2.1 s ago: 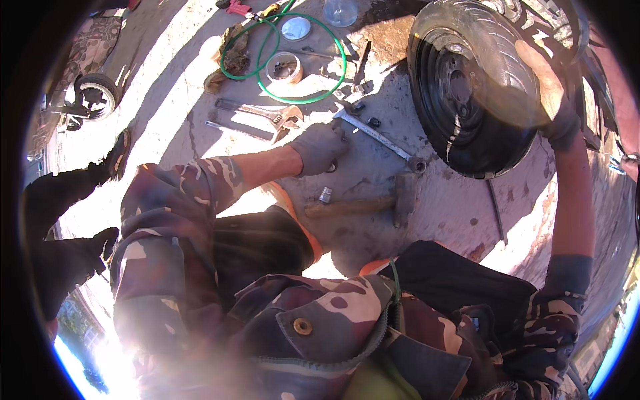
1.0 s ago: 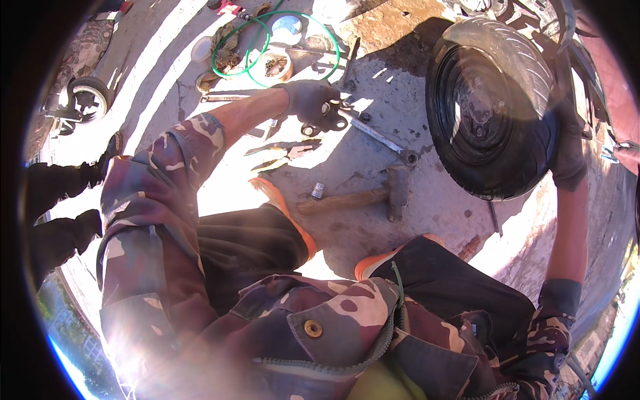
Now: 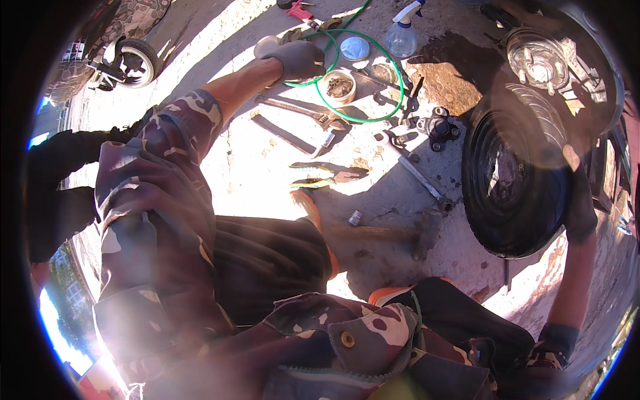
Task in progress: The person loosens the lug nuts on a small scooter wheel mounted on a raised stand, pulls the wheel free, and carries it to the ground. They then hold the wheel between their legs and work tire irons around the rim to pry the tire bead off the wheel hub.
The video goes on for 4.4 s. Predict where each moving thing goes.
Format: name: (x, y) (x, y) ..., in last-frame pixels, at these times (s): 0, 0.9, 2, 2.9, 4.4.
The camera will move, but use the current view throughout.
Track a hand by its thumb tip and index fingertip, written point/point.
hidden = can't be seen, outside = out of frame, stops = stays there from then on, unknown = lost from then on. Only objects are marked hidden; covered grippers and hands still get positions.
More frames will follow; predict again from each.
left hand: (321, 71)/(317, 68) (341, 87)/(340, 84) (330, 87)/(330, 87) (324, 91)/(329, 88) (352, 71)/(356, 69)
right hand: (572, 151)/(548, 141) (570, 136)/(545, 128) (564, 139)/(554, 117) (574, 136)/(557, 117) unknown

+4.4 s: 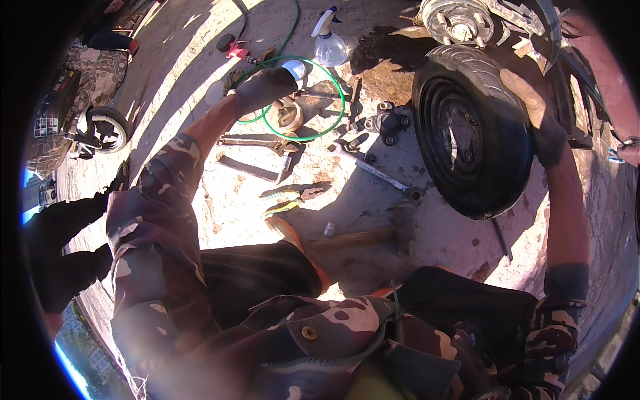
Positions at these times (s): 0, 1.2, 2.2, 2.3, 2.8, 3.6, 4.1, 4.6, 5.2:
left hand: (290, 94)/(294, 91) (446, 117)/(459, 111) (442, 106)/(450, 100) (446, 106)/(454, 99) (450, 104)/(455, 100) (446, 101)/(456, 99) (455, 106)/(445, 103) (447, 106)/(451, 104) (455, 108)/(454, 111)

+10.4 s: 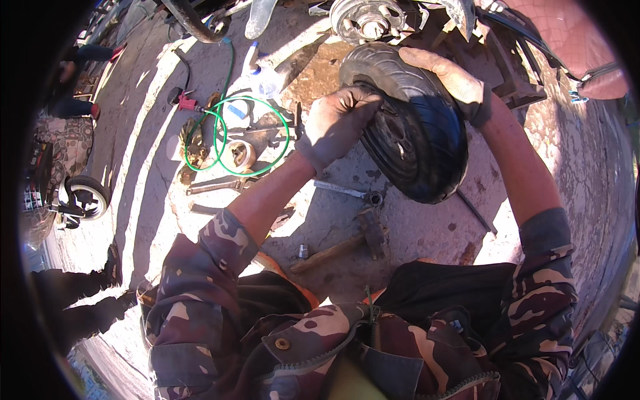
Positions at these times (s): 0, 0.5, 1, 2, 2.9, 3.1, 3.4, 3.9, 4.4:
small black wheel with tire: (406, 122) (406, 121) (406, 121) (406, 122) (404, 121) (406, 122) (408, 120) (410, 124) (335, 179)
small valve core tool: hidden (354, 102) (360, 99) (358, 97) (360, 100) (350, 100) (251, 121) hidden hidden
left hand: (373, 104)/(374, 106) (373, 105)/(375, 107) (375, 97)/(379, 100) (373, 101)/(372, 101) (375, 100)/(379, 95) (365, 107)/(370, 102) (261, 131)/(263, 124) (225, 131)/(228, 123) (271, 349)/(275, 320)
right hand: (405, 53)/(388, 56) (403, 53)/(386, 52) (407, 52)/(385, 52) (406, 53)/(386, 50) (403, 51)/(387, 49) (409, 57)/(391, 56) (426, 56)/(399, 44) (424, 83)/(406, 72) (323, 196)/(318, 156)

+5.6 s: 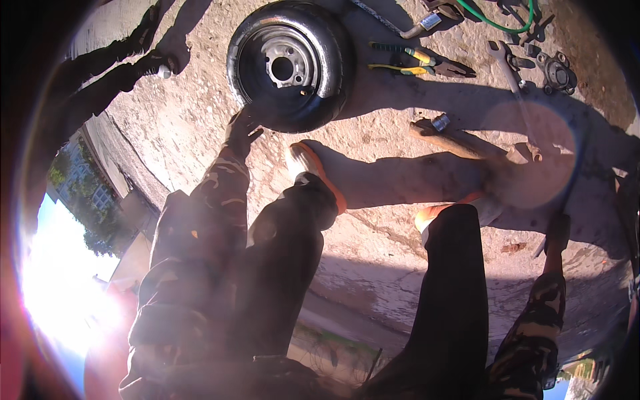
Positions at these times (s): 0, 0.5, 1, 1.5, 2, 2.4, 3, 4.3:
long steel tire iron: (570, 180) (552, 202) (562, 182) (543, 285) (265, 223) (265, 203) (221, 204) (174, 155)
left hand: (245, 105)/(253, 103) (327, 182)/(335, 170) (339, 192)/(346, 179) (405, 224)/(410, 218) (263, 154)/(276, 155) (305, 147)/(314, 137) (257, 134)/(260, 136) (229, 88)/(237, 92)
right hand: (556, 216)/(558, 216) (533, 219)/(543, 217) (535, 215)/(541, 221) (526, 304)/(526, 296) (255, 348)/(266, 315) (166, 276)/(171, 257) (154, 261)/(139, 279) (122, 266)/(117, 291)

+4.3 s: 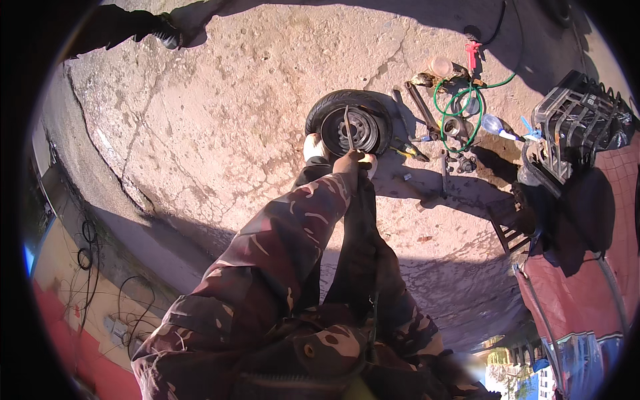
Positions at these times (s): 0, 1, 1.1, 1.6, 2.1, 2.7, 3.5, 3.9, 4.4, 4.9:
long steel tire iron: (358, 185) (386, 199) (386, 196) (378, 207) (382, 203) (418, 162) (420, 112) (395, 65) (389, 140) (366, 171)
left hand: (358, 150)/(364, 157) (383, 161)/(390, 175) (384, 158)/(390, 171) (383, 166)/(387, 180) (382, 171)/(386, 181) (383, 133)/(379, 130) (345, 101)/(336, 89) (346, 101)/(339, 89) (349, 99)/(337, 88) (329, 109)/(320, 100)
right hand: (371, 234)/(370, 246) (394, 237)/(384, 225) (392, 230)/(383, 222) (381, 253)/(380, 244) (390, 263)/(386, 249) (442, 210)/(443, 193) (471, 122)/(466, 115) (427, 40)/(439, 40) (420, 178)/(417, 176) (370, 220)/(371, 208)

